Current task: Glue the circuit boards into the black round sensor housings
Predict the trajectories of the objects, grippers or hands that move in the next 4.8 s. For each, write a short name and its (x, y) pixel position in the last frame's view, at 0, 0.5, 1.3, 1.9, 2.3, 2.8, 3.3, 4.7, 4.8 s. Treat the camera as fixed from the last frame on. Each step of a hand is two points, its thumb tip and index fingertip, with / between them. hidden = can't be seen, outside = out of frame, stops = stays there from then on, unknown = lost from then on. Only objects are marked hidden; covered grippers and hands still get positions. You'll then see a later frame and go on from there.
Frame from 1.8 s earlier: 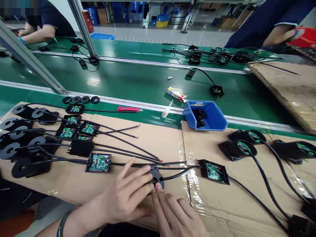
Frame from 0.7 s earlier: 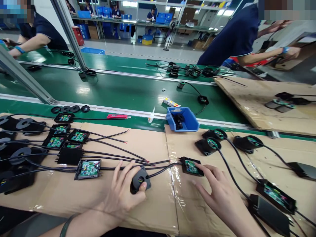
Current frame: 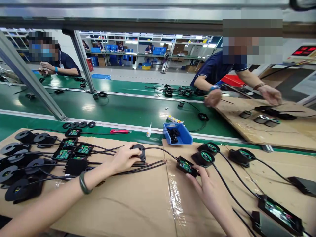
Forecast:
black round sensor housing with cable: (139, 153) (139, 144) stops
black round sensor housing with cable: (203, 158) (203, 156) (151, 191) (145, 194) (146, 196) (146, 197) (147, 195) (149, 213) (150, 214)
small white glue bottle: (149, 132) (149, 132) (149, 132) (149, 132) (149, 132) (150, 128) (172, 182) (190, 206) (186, 209)
left hand: (138, 157)/(140, 158) (141, 147)/(138, 146) (154, 206)/(155, 178) (145, 209)/(155, 187) (146, 212)/(156, 196) (148, 219)/(156, 194) (149, 210)/(154, 184) (152, 230)/(161, 206) (152, 231)/(161, 208)
right hand: (189, 173)/(192, 167) (197, 160)/(197, 156) (169, 207)/(161, 182) (189, 174)/(188, 176) (172, 157)/(166, 152) (147, 123)/(148, 123) (175, 184)/(165, 171) (188, 206)/(184, 199) (182, 209)/(180, 201)

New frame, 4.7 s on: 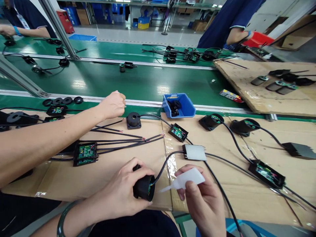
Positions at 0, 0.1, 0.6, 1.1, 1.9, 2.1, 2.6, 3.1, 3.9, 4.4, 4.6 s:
black round sensor housing with cable: (144, 186) (145, 187) (144, 186) (144, 183) (148, 177) (147, 175) (147, 175) (143, 171) (136, 162) (135, 165) (134, 165)
small white glue bottle: (188, 179) (184, 182) (174, 184) (186, 185) (177, 183) (176, 183) (177, 174) (196, 165) (155, 90) (145, 103) (144, 102)
left hand: (147, 199)/(156, 179) (147, 200)/(156, 180) (142, 199)/(156, 181) (144, 194)/(156, 177) (163, 199)/(150, 168) (162, 196)/(149, 166) (158, 196)/(149, 164) (152, 187)/(141, 160) (134, 172)/(139, 153) (131, 173)/(147, 158) (132, 172)/(146, 158)
right hand: (186, 179)/(181, 172) (179, 182)/(177, 174) (167, 186)/(167, 178) (184, 185)/(179, 178) (167, 184)/(170, 172) (167, 186)/(167, 173) (167, 176)/(169, 165) (187, 165)/(186, 156) (148, 93)/(150, 90) (138, 104)/(141, 101) (144, 103)/(146, 98)

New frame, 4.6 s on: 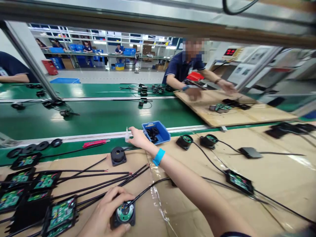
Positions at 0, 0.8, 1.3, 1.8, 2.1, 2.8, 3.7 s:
black round cap: hidden (131, 193) (120, 206) (122, 211) (123, 210) stops
left hand: (123, 225)/(136, 200) (111, 200)/(124, 184) (123, 216)/(126, 194) (125, 221)/(128, 200) (126, 218)/(130, 214) (129, 219)/(132, 218) (129, 228)/(131, 225)
right hand: (127, 136)/(129, 131) (139, 183)/(133, 189) (142, 204)/(140, 204) (139, 209)/(140, 206) (139, 210)/(141, 207) (140, 210)/(141, 207) (133, 236)/(131, 231)

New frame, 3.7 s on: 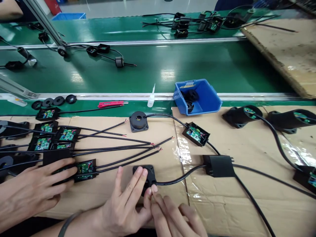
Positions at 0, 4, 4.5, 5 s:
black round sensor housing with cable: (144, 179) (133, 143) stops
black round cap: (143, 178) (133, 140) stops
left hand: (148, 196)/(150, 193) (132, 146)/(138, 142) (132, 146)/(137, 140) (132, 145)/(137, 140)

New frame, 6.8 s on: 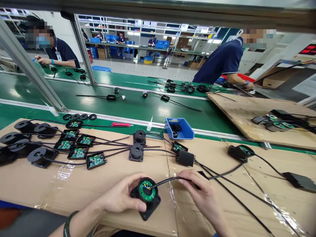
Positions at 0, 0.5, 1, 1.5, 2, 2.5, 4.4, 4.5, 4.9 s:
black round sensor housing with cable: (146, 196) (138, 198) (139, 194) (139, 190) (142, 198) (145, 199) (151, 197) (150, 197) (140, 179)
small white glue bottle: (150, 125) (150, 125) (168, 130) (184, 193) (191, 194) (184, 202) (176, 206) (178, 190) (183, 143)
left hand: (150, 212)/(152, 186) (147, 190)/(147, 194) unknown
right hand: (178, 179)/(175, 179) (155, 130)/(156, 124) (166, 127)/(163, 123) (188, 191)/(181, 186) (194, 189)/(185, 187) (177, 201)/(176, 194) (169, 209)/(168, 196) unknown

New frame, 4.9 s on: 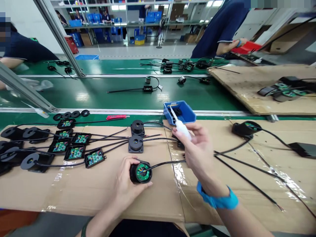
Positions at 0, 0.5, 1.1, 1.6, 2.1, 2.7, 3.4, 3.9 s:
small white glue bottle: (183, 130) (150, 113) stops
black round cap: hidden hidden hidden (145, 157) (135, 167) (140, 171) (141, 171) (142, 170)
left hand: (149, 181)/(139, 165) (143, 177)/(139, 161) (134, 179)/(130, 157) (132, 179)/(133, 155) (138, 173)/(140, 160) (141, 178)/(144, 173) (141, 178)/(146, 176) (142, 179)/(146, 177)
right hand: (176, 131)/(182, 125) (145, 112)/(147, 110) (172, 111)/(175, 108) (158, 152)/(148, 149) (151, 173)/(152, 165) (152, 176)/(153, 172) (157, 175)/(154, 173) (158, 174)/(155, 174)

